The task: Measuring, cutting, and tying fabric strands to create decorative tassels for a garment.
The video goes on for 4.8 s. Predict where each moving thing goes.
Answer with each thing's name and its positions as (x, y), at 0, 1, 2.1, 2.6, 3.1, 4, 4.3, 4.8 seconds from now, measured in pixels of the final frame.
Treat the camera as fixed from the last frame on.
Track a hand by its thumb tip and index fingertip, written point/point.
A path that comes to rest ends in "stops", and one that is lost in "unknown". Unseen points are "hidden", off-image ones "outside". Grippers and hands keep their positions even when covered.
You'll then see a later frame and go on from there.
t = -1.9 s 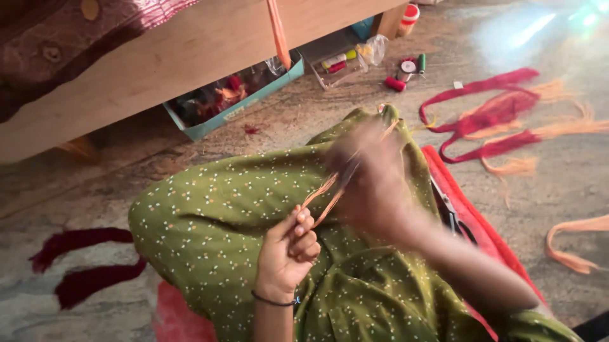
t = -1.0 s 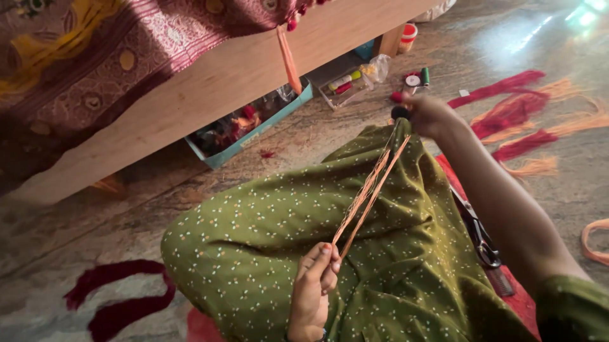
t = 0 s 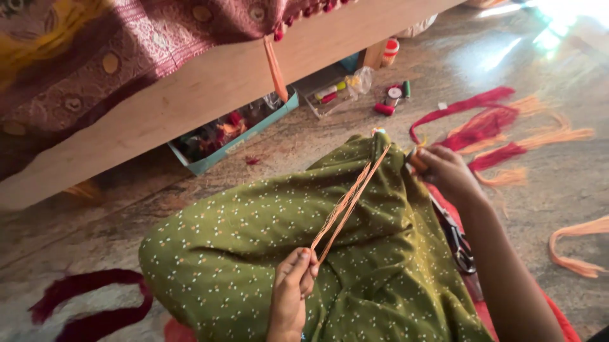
orange thread spool with black ends: (417, 162) (334, 281) (361, 213) (476, 223) (530, 228) (526, 219) stops
long bundle of orange threads: (349, 199) (359, 196) (368, 181) (351, 190) (367, 195) (360, 198) (360, 203) (361, 205)
left hand: (302, 251)/(313, 263) (330, 249)/(332, 260) (341, 239)/(332, 254) (308, 243)/(315, 246) (325, 241)/(330, 263) (321, 247)/(327, 263) (320, 248)/(327, 266) (317, 251)/(324, 268)
right hand: (424, 151)/(418, 151) (344, 288)/(325, 288) (350, 235)/(359, 197) (488, 282)/(496, 287) (531, 226)/(542, 226) (386, 162)/(366, 139) (381, 167)/(362, 150) (381, 171)/(368, 159)

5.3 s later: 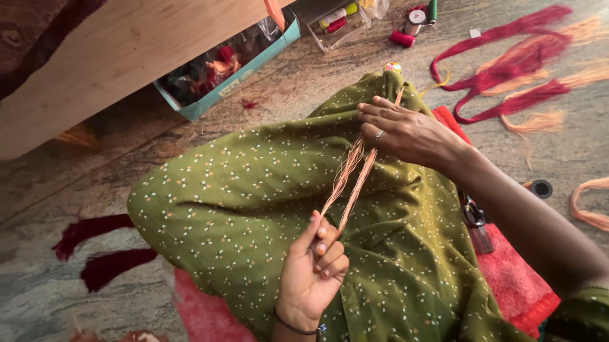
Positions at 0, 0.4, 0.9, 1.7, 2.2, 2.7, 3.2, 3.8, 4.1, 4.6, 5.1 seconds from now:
long bundle of orange threads: (358, 164) (363, 160) (374, 159) (378, 146) (388, 153) (382, 168) (376, 162) (369, 162) (392, 169) (396, 168) (382, 142)
large black-handled scissors: (471, 209) (471, 209) (471, 209) (471, 209) (471, 209) (471, 209) (471, 209) (471, 209) (471, 209) (471, 209) (473, 186)
left hand: (311, 217)/(317, 235) (310, 216)/(318, 233) (305, 253)/(316, 241) (354, 195)/(365, 204) (368, 215)/(378, 230) (370, 238)/(381, 259) (365, 238)/(376, 254) (351, 261)/(353, 243) (378, 246)/(410, 238) (394, 245)/(403, 242) (362, 178)/(370, 184)
right hand: (376, 140)/(368, 126) (354, 181)/(348, 167) (344, 219)/(338, 208) (358, 260)/(349, 249) (417, 301)/(378, 292) (403, 91)/(378, 112) (369, 178)/(360, 190) (364, 251)/(368, 246) (387, 275)/(396, 274) (433, 250)/(426, 267) (477, 213)/(484, 193)

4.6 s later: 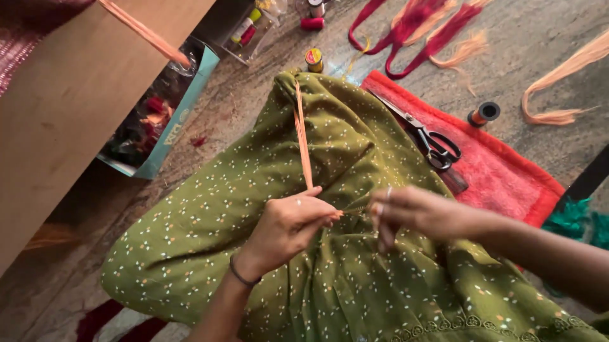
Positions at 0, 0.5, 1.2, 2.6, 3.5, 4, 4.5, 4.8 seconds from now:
long bundle of orange threads: (304, 150) (281, 132) (221, 120) (234, 120) stops
large black-handled scissors: (427, 137) (415, 127) (319, 177) (296, 158) (296, 152) (294, 190) (276, 197) (264, 202)
left hand: (332, 221)/(339, 216) (276, 173)/(290, 175) (158, 132)/(177, 132) (195, 143)/(209, 148) (191, 143)/(207, 150) (188, 142)/(206, 146) (188, 145)/(201, 141) (188, 147)/(203, 146)
right hand: (378, 209)/(379, 226) (430, 150)/(430, 129) (336, 200)/(339, 188) (318, 205)/(345, 190) (318, 196)/(343, 185) (350, 203)/(354, 224) (329, 205)/(336, 233) (311, 224)/(326, 245)

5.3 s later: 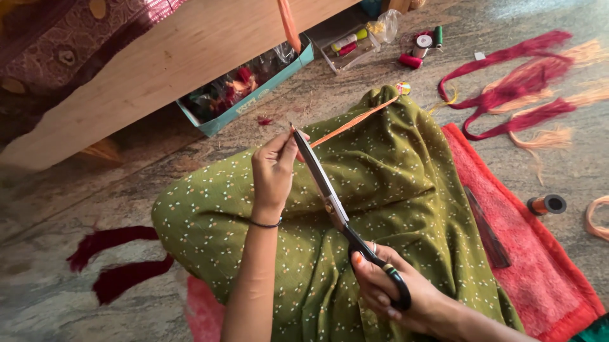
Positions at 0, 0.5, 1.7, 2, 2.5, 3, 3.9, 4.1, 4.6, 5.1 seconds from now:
long bundle of orange threads: (344, 127) (342, 130) (337, 129) (338, 127) (336, 120) (327, 105) (304, 101) (301, 96) (265, 110) (234, 132)
large black-handled scissors: (336, 211) (336, 213) (399, 200) (421, 187) (418, 172) (400, 154) (389, 130) (389, 121) (358, 159) (350, 167)
left hand: (295, 136)/(306, 137) (296, 141)/(306, 136) (279, 137)/(292, 141) (277, 132)/(291, 138) (276, 120)/(290, 135) (272, 83)/(288, 89) (237, 96)/(250, 100) (229, 100)/(241, 101) (196, 136)/(195, 135) (181, 142)/(184, 142)
right hand: (360, 263)/(358, 270) (364, 257)/(365, 277) (415, 230)/(409, 252) (428, 214)/(432, 235) (428, 197)/(425, 208) (436, 174)/(410, 198) (441, 146)/(403, 173) (442, 137)/(402, 166) (432, 190)/(386, 208) (403, 205)/(381, 216)

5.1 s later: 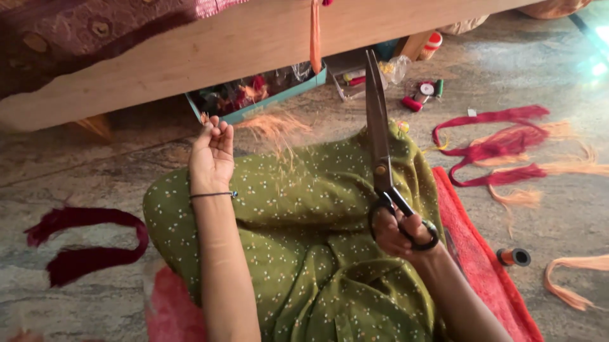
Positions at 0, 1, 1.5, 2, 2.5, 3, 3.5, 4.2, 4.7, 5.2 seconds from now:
long bundle of orange threads: (262, 125) (305, 152) (333, 148) (336, 142) (279, 50) outside outside outside stops
large black-handled scissors: (383, 176) (361, 274) stops
maroon and yellow patterned saree: (86, 33) (86, 33) (86, 33) (86, 33) (86, 33) (86, 33) (86, 33) (86, 33) outside outside
left hand: (209, 123)/(213, 124) (270, 134)/(282, 143) unknown
right hand: (423, 220)/(397, 229) (293, 172)/(286, 151) (372, 180)/(367, 175) (393, 165)/(387, 163) (350, 82)/(343, 75) outside outside outside unknown

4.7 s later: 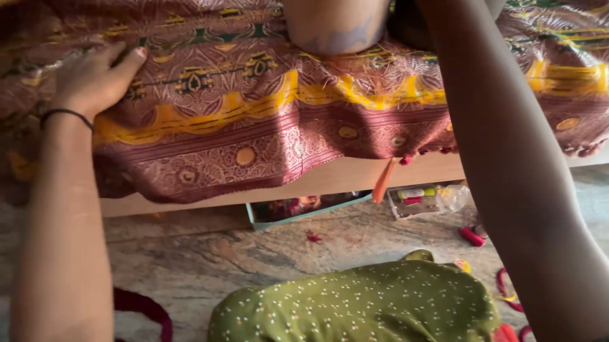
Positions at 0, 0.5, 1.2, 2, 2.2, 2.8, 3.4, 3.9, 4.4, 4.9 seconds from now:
maroon and yellow patterned saree: (295, 105) (290, 93) (305, 96) (319, 121) (319, 121) (377, 157) (392, 159) (396, 140) (382, 136) (375, 125)
short orange thread tassel: (383, 181) (383, 181) (383, 181) (383, 181) (383, 181) (379, 182) (386, 187) (385, 208) stops
large whitish pot: (320, 6) (320, 20) (323, 2) (327, 36) stops
left hand: (141, 55)/(118, 41) (94, 22)/(88, 8) (320, 55)/(303, 32) (301, 142)/(301, 114) (354, 218)/(353, 209) (421, 176)/(422, 177) (430, 185)/(432, 197) (429, 197)/(429, 193) (410, 195)/(413, 194) (420, 189)/(424, 198)

